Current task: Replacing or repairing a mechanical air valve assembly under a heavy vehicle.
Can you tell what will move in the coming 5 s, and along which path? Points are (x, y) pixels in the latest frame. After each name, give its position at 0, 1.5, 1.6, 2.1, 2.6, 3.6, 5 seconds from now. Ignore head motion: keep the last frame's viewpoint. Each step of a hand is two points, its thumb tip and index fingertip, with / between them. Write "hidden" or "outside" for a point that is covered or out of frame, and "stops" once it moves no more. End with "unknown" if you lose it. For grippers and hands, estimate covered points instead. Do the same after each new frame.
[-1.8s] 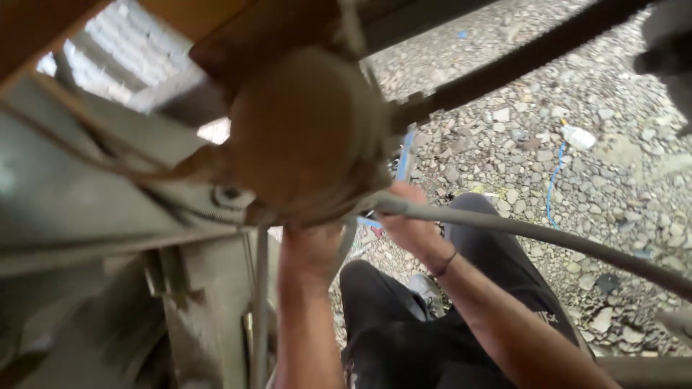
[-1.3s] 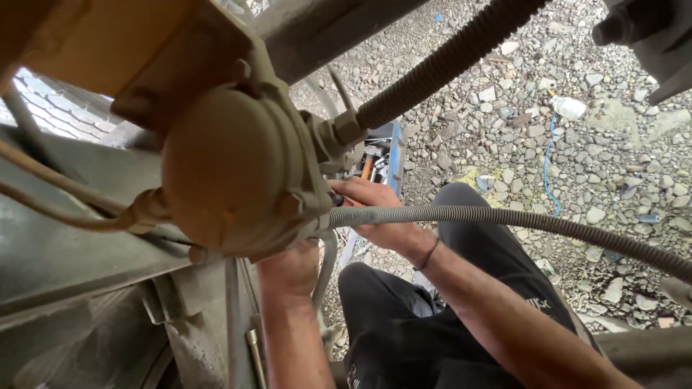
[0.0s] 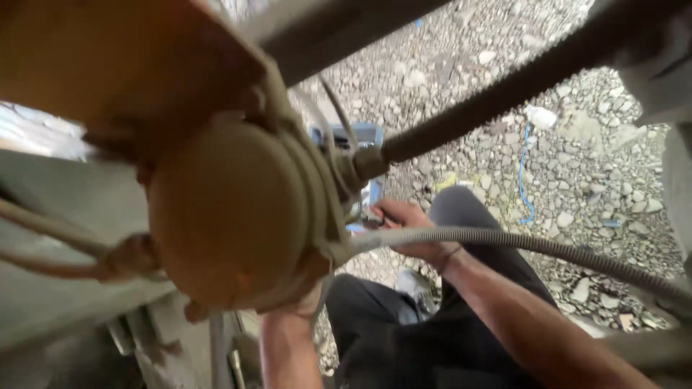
red-handled circlip pliers: (374, 218) (414, 249) (426, 258) (446, 290) (439, 286) (560, 252) (425, 284)
silver valve piston with spring: hidden (365, 234) (373, 238) (384, 276) (361, 295) (378, 304) outside
left hand: (256, 235)/(237, 194) (357, 273)/(353, 256) (377, 276)/(360, 248) (397, 304)/(378, 271) (373, 308)/(364, 288) (395, 321)/(371, 282) outside
right hand: (366, 237)/(369, 221) (413, 268)/(427, 256) (422, 276)/(434, 263) (439, 305)/(446, 288) (439, 305)/(432, 269) (553, 273)/(566, 263) (439, 317)/(419, 269)

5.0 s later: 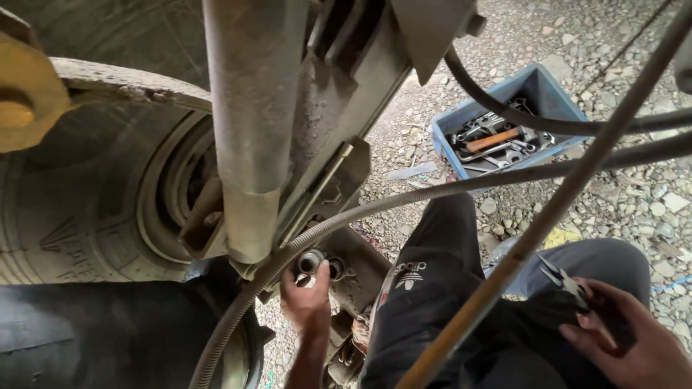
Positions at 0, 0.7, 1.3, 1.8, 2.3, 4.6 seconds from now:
red-handled circlip pliers: (582, 300) (563, 295) (535, 297) hidden hidden hidden
bunch of long metal bolts: hidden hidden hidden (395, 289) (402, 279) outside
left hand: (326, 265)/(291, 252) (308, 239)/(294, 249) (315, 239)/(296, 244) (403, 290)/(421, 301) (409, 286)/(425, 282) outside
right hand: (568, 332)/(585, 286) (554, 325)/(576, 283) (532, 326)/(552, 280) (467, 308)/(450, 250) (460, 318)/(458, 259) unknown

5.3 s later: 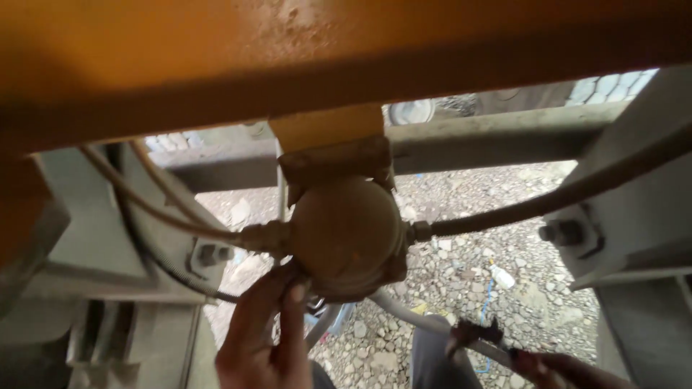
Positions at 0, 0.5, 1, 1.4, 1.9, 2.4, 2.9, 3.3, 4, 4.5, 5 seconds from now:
red-handled circlip pliers: hidden (488, 179) (442, 127) (451, 142) (483, 142) stops
left hand: (299, 289)/(289, 272) (296, 292)/(280, 287) (292, 287)/(282, 280) (301, 195)/(276, 198) (293, 197)/(273, 205) (290, 186)/(285, 186) (293, 212)/(292, 218) (289, 210)/(286, 214) (291, 203)/(284, 219) (285, 203)/(275, 210) (286, 214)/(284, 219)

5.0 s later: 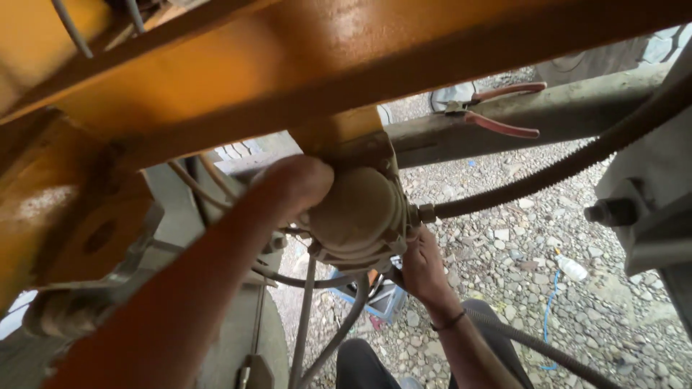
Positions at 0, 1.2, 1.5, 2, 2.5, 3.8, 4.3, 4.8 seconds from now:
left hand: (318, 186)/(317, 193) (334, 171)/(330, 175) (341, 163)/(336, 180) (339, 160)/(340, 176) (344, 149)/(342, 159) (328, 166)/(318, 175) (301, 144)/(288, 156) unknown
right hand: (411, 226)/(382, 232) (425, 222)/(389, 240) (421, 224)/(390, 223) (404, 240)/(412, 216) (404, 237)/(399, 213) (409, 223)/(398, 211) (435, 210)/(401, 207) (438, 209)/(412, 196)

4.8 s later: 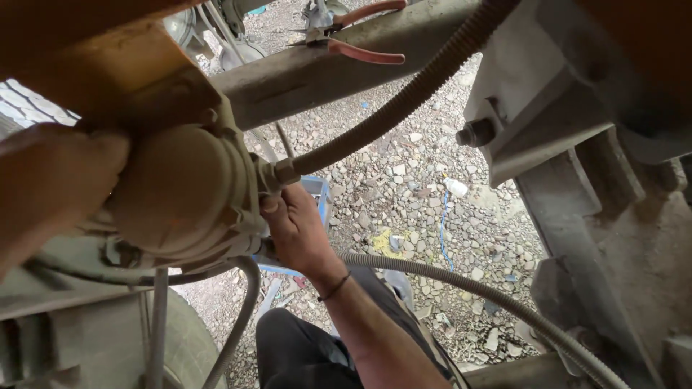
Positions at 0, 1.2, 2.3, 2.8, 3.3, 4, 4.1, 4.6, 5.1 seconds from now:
right hand: (266, 194)/(250, 178) (278, 195)/(251, 193) (267, 200)/(255, 204) (258, 212)/(265, 205) (271, 209)/(279, 182) (294, 172)/(268, 149) (297, 174)/(262, 154) (302, 178)/(270, 151) (316, 162)/(298, 135)

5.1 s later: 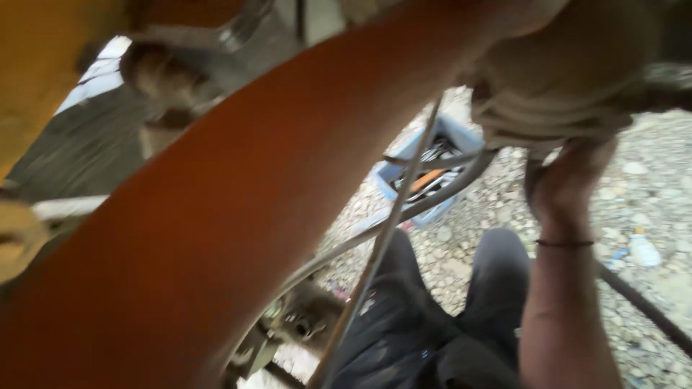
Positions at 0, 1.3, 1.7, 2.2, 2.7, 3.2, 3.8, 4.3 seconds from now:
left hand: (440, 56)/(419, 77) (511, 12)/(482, 44) (511, 16)/(485, 53) (518, 7)/(486, 59) outside/(507, 6) (516, 8)/(489, 38) (469, 36)/(453, 68) (498, 27)/(475, 73)
right hand: (594, 125)/(582, 92) (558, 140)/(519, 145) (556, 140)/(525, 142) (518, 156)/(546, 139) (615, 142)/(572, 108) (608, 129)/(572, 94) (611, 129)/(578, 87) (580, 144)/(580, 114)

